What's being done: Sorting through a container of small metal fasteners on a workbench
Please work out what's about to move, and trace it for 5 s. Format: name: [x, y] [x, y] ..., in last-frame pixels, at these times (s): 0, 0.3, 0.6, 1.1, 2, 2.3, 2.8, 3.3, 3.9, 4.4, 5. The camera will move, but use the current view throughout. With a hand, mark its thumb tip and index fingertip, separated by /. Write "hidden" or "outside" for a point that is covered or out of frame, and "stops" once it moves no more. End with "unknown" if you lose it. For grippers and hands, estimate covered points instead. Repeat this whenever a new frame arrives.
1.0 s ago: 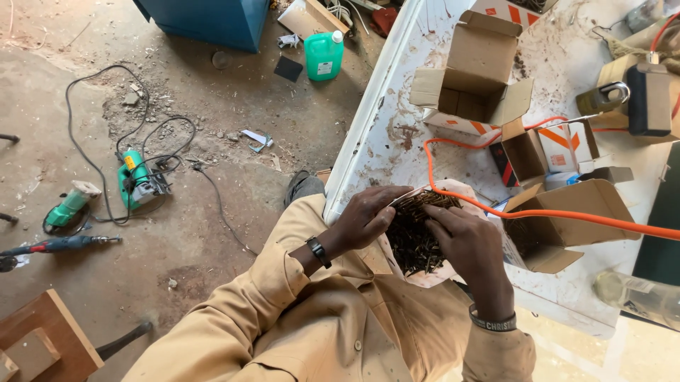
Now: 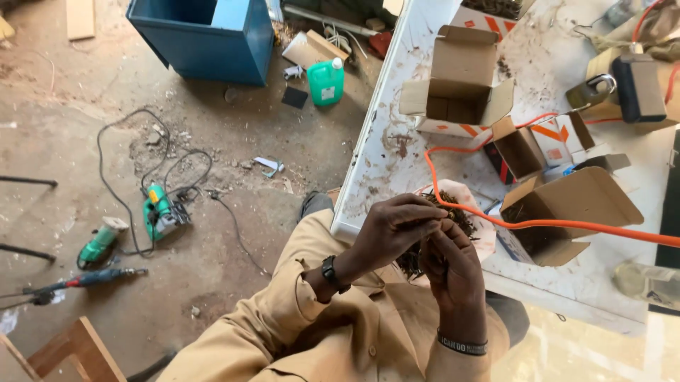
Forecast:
small brass screw: hidden hidden hidden [437, 227] [435, 223] [433, 214] hidden hidden hidden hidden hidden
left hand: [438, 223]/[444, 210] [441, 218]/[448, 213] [443, 221]/[451, 214] [436, 228]/[446, 217] [436, 226]/[442, 216] [437, 220]/[441, 212] [461, 252]/[468, 224] [412, 217]/[418, 185] [400, 221]/[412, 188] [399, 221]/[411, 191] [396, 227]/[410, 190]
right hand: [437, 229]/[430, 229] [439, 230]/[434, 233] [439, 233]/[431, 235] [432, 232]/[428, 232] [431, 227]/[427, 224] [469, 225]/[441, 219] [470, 223]/[448, 218] [546, 228]/[546, 230] [530, 233]/[536, 220] [532, 227]/[531, 221] [457, 244]/[465, 225]

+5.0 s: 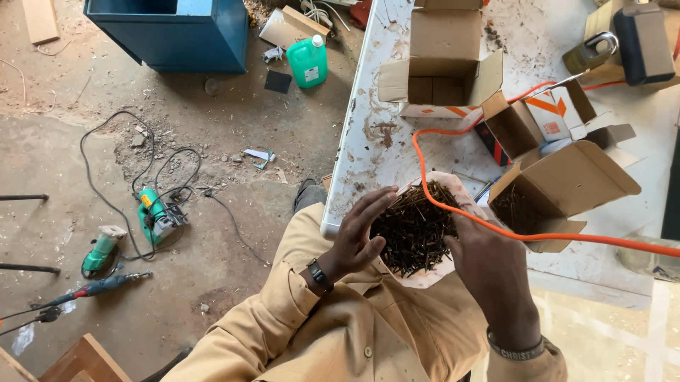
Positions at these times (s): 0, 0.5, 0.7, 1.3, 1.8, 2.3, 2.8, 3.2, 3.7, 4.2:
white plastic tub of nails: [421, 229] [421, 233] [429, 226] [422, 226] [412, 239] stops
left hand: [379, 238]/[393, 195] [391, 292]/[391, 212] [396, 283]/[386, 229] [387, 272]/[399, 255] [387, 198]/[400, 170] [371, 205]/[390, 183] [368, 192]/[391, 181] stops
right hand: [450, 241]/[457, 221] [425, 246]/[419, 221] [409, 263]/[402, 239] [405, 288]/[402, 283] [429, 293]/[421, 282] [401, 235]/[404, 227] [389, 223]/[386, 212] [396, 228]/[394, 219] [438, 245]/[448, 243] [386, 213]/[385, 206]

